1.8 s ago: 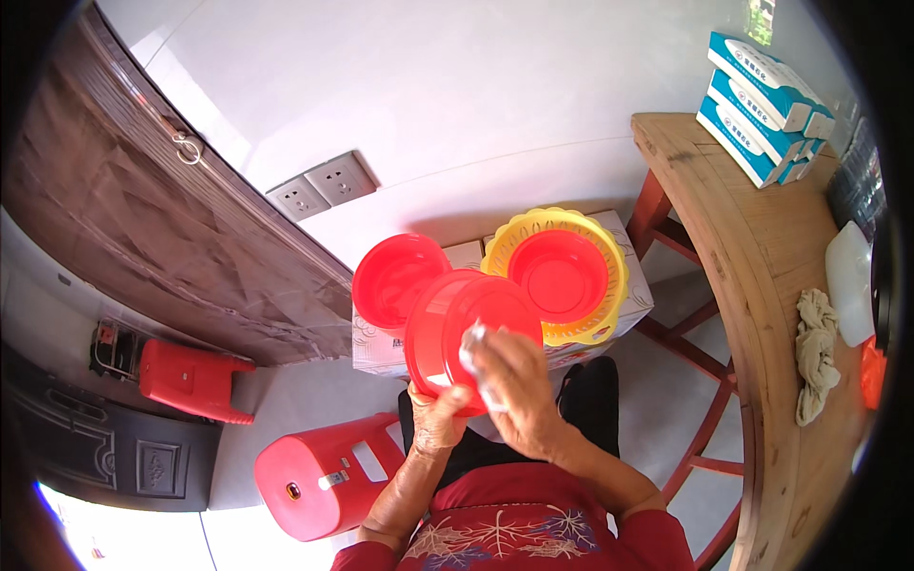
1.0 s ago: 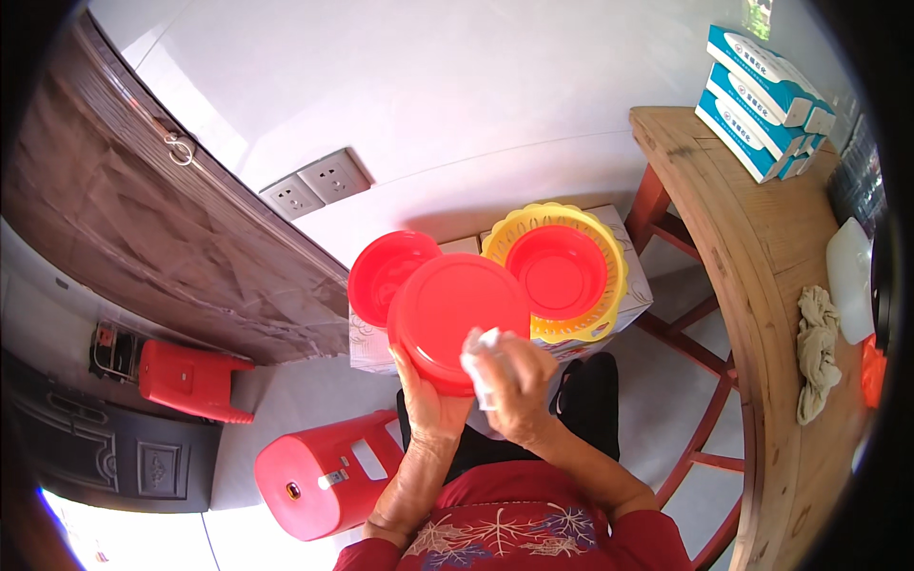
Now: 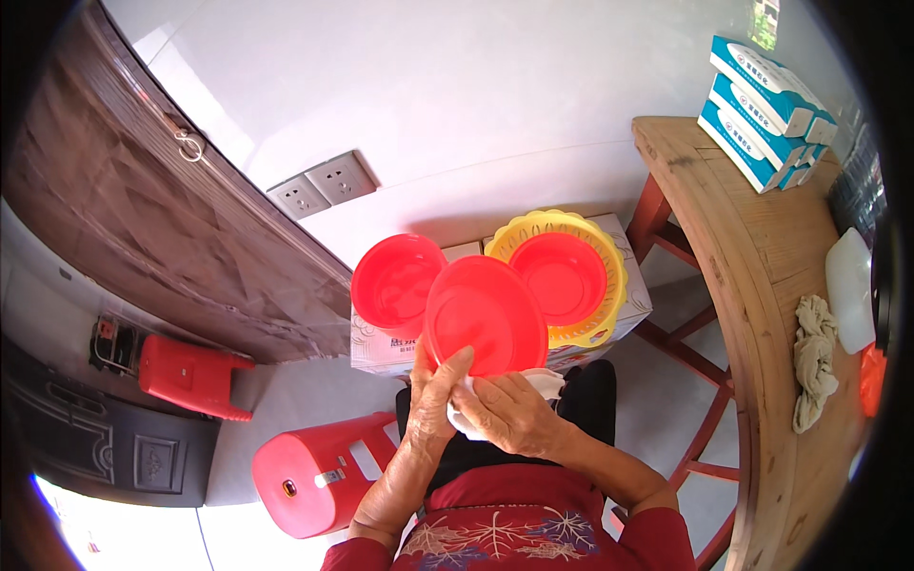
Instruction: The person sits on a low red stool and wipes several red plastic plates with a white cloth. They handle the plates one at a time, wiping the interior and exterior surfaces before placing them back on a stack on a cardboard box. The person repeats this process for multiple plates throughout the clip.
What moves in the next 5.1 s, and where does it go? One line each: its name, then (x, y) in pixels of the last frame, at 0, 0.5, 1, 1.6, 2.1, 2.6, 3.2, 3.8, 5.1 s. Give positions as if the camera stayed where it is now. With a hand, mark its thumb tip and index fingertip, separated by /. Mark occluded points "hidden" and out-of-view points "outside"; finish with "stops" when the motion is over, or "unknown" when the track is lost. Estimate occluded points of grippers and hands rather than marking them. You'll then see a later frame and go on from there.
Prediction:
red plastic bowl: (484, 323) (496, 352) (499, 353) (501, 348) (493, 355) (486, 353) (488, 354) (475, 337) (481, 351)
white wiping cloth: (501, 395) (517, 305) (478, 399) (467, 352) (497, 325) (464, 392) (465, 396) (481, 383) (507, 306)
left hand: (467, 356)/(443, 317) (470, 378)/(457, 333) (461, 380)/(451, 340) (455, 379)/(449, 340) (447, 387)/(445, 348) (436, 386)/(438, 348) (448, 391)/(420, 340) (454, 401)/(400, 326) (434, 371)/(429, 336)
right hand: (466, 412)/(460, 388) (511, 322)/(507, 296) (494, 417)/(475, 392) (475, 392)/(457, 359) (497, 345)/(493, 303) (474, 438)/(455, 408) (450, 431)/(454, 402) (475, 409)/(470, 398) (514, 337)/(508, 316)

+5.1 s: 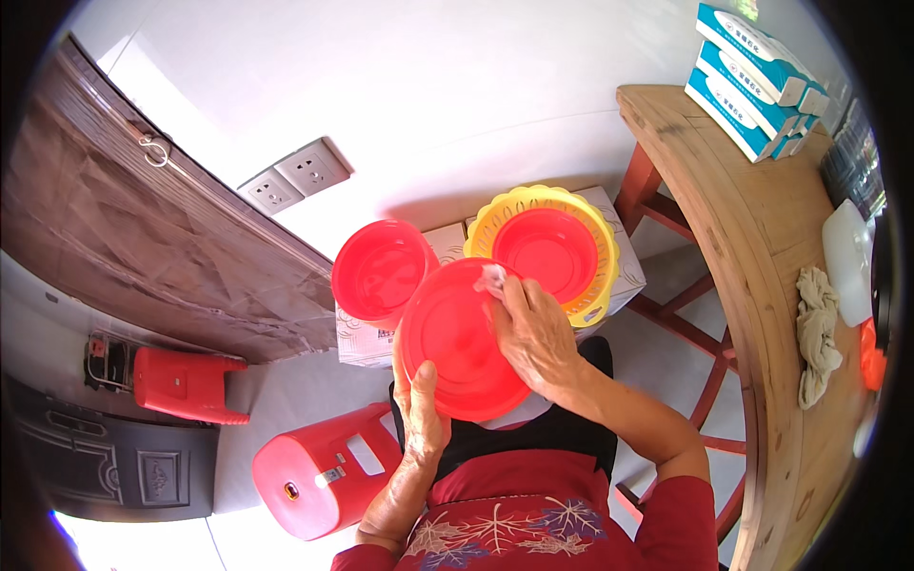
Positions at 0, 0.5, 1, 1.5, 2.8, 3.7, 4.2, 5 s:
red plastic bowl: (470, 338) (480, 342) (485, 341) (475, 336) (512, 341) (481, 337) (477, 341) (473, 339)
white wiping cloth: (494, 288) (509, 269) (428, 282) (496, 315) (429, 329) (495, 300) (468, 353) (498, 322)
left hand: (422, 363)/(415, 325) (433, 365)/(425, 326) (415, 361)/(429, 331) (417, 365)/(418, 326) (410, 355)/(445, 327) (438, 366)/(417, 319) (407, 373)/(425, 336) (444, 374)/(402, 318)
right hand: (504, 321)/(497, 299) (495, 294)/(503, 285) (447, 331)/(436, 312) (500, 340)/(494, 301) (441, 368)/(419, 330) (504, 321)/(488, 278) (473, 370)/(452, 331) (505, 349)/(492, 313)

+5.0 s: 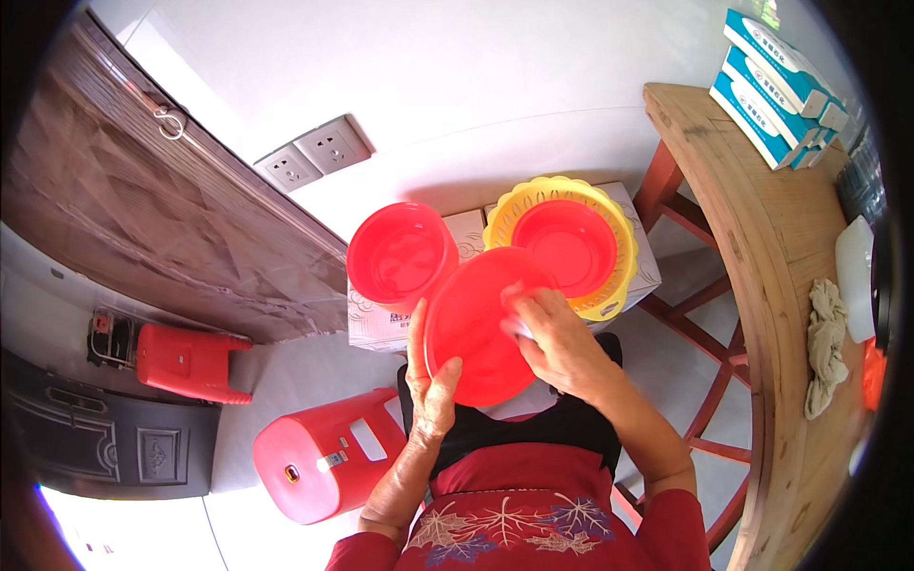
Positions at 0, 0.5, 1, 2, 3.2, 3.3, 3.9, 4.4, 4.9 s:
red plastic bowl: (490, 327) (481, 327) (380, 259) (397, 254) stops
red plastic bowl: (564, 248) (564, 248) (564, 248) (564, 248) (559, 243) (558, 242) (547, 221) (534, 216) (513, 315)
white wiping cloth: (516, 311) (472, 395) (519, 405) (506, 421) (537, 419) (537, 419) (536, 421) (575, 366) (525, 303)
left hand: (459, 362)/(418, 303) (444, 366)/(411, 321) (332, 306)/(335, 293) (434, 283)/(422, 256) (548, 299)/(545, 297) (549, 298)/(545, 296) (553, 247)/(545, 241) (516, 238)/(511, 236) (487, 332)/(487, 330)
right hand: (520, 339)/(510, 302) (488, 411)/(462, 397) (534, 420)/(508, 400) (518, 438)/(498, 418) (544, 435)/(530, 412) (543, 434)/(530, 413) (542, 434)/(529, 412) (579, 384)/(575, 355) (521, 316)/(523, 278)

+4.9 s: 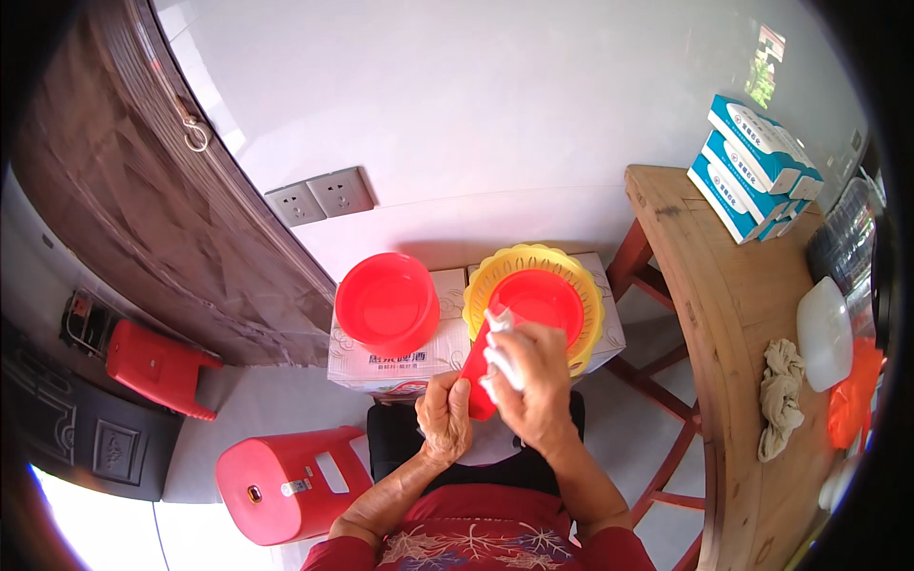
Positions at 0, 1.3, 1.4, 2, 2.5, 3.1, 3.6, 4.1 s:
red plastic bowl: (490, 365) (469, 379) (462, 379) (467, 375) (471, 391) (456, 371) (468, 380) (479, 381)
white wiping cloth: (501, 355) (456, 414) (466, 407) (453, 416) (500, 355) (508, 367) (509, 360) (458, 399)
left hand: (465, 379)/(464, 377) (485, 428)/(470, 401) (488, 433)/(470, 402) (485, 428)/(465, 389) (473, 425)/(464, 395) (399, 372)/(418, 353) (422, 384)/(438, 368) (448, 408)/(461, 395)
right hand: (497, 367)/(502, 335) (454, 419)/(454, 404) (461, 412)/(459, 391) (451, 427)/(447, 407) (497, 355)/(498, 336) (498, 380)/(509, 340) (495, 374)/(502, 338) (467, 416)/(463, 392)

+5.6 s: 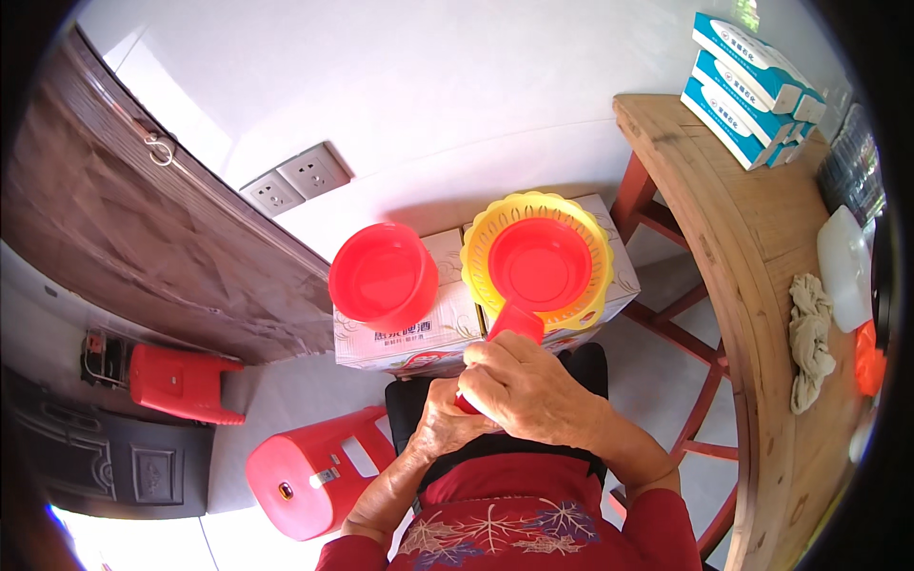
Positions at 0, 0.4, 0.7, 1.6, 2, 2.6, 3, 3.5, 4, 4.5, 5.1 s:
red plastic bowl: (501, 355) (502, 367) (486, 350) (500, 364) (507, 373) (491, 381) (504, 383) (494, 364) (488, 377) (480, 380) (472, 348)
white wiping cloth: hidden (530, 317) (445, 392) (515, 333) (541, 310) (512, 350) (544, 318) (461, 371) (520, 334) (545, 321) (483, 383)
left hand: (515, 416)/(498, 389) (518, 426)/(505, 410) (492, 410)/(478, 401) (510, 427)/(496, 394) (517, 436)/(506, 406) (516, 442)/(496, 411) (508, 461)/(500, 427) (508, 430)/(493, 405) (507, 436)/(493, 414) (474, 452)/(456, 389) (449, 391)/(434, 340)
right hand: (481, 395)/(483, 381) (519, 327)/(520, 306) (462, 412)/(456, 397) (482, 399)/(482, 388) (524, 318)/(522, 311) (500, 357)/(498, 341) (525, 328)/(522, 317) (476, 401)/(478, 385) (507, 343)/(506, 327) (529, 311)/(516, 301) (482, 393)/(478, 356)

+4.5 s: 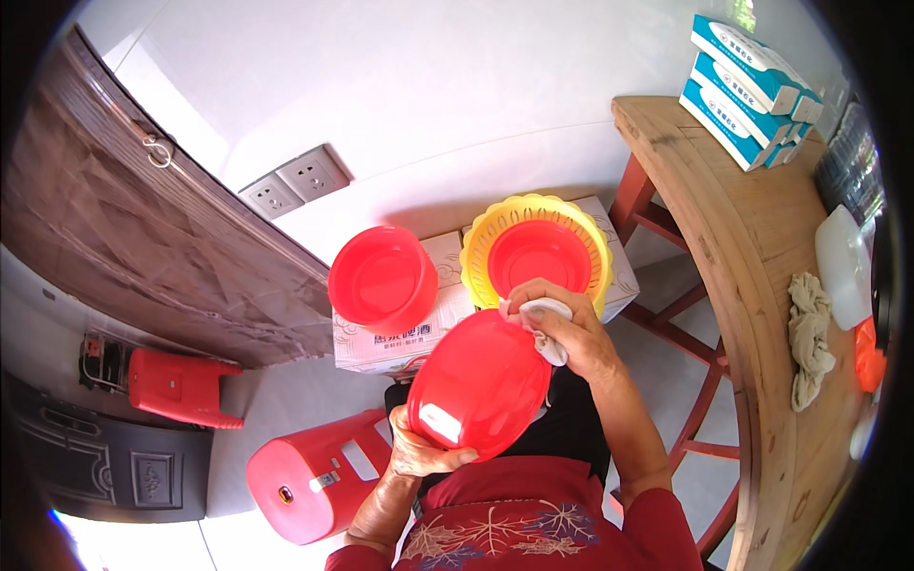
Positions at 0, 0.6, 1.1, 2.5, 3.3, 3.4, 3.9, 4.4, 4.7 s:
red plastic bowl: (480, 384) (471, 352) (478, 363) (486, 350) (459, 330) (468, 334) (473, 343) stops
white wiping cloth: (544, 324) (483, 387) (452, 373) (512, 308) (551, 328) (533, 321) (488, 360) (504, 351) (462, 393)
left hand: (475, 456)/(456, 393) (449, 395)/(433, 344) (412, 385)/(441, 346) (528, 405)/(512, 393) (438, 376)/(408, 334) (443, 379)/(403, 330) (447, 378)/(402, 332) (427, 373)/(405, 333) (423, 375)/(423, 342)
right hand: (527, 314)/(515, 304) (482, 396)/(478, 360) (456, 385)/(440, 358) (491, 310)/(497, 277) (543, 325)/(553, 299) (522, 331)/(526, 302) (496, 388)/(486, 360) (512, 368)/(509, 359) (464, 400)/(452, 380)

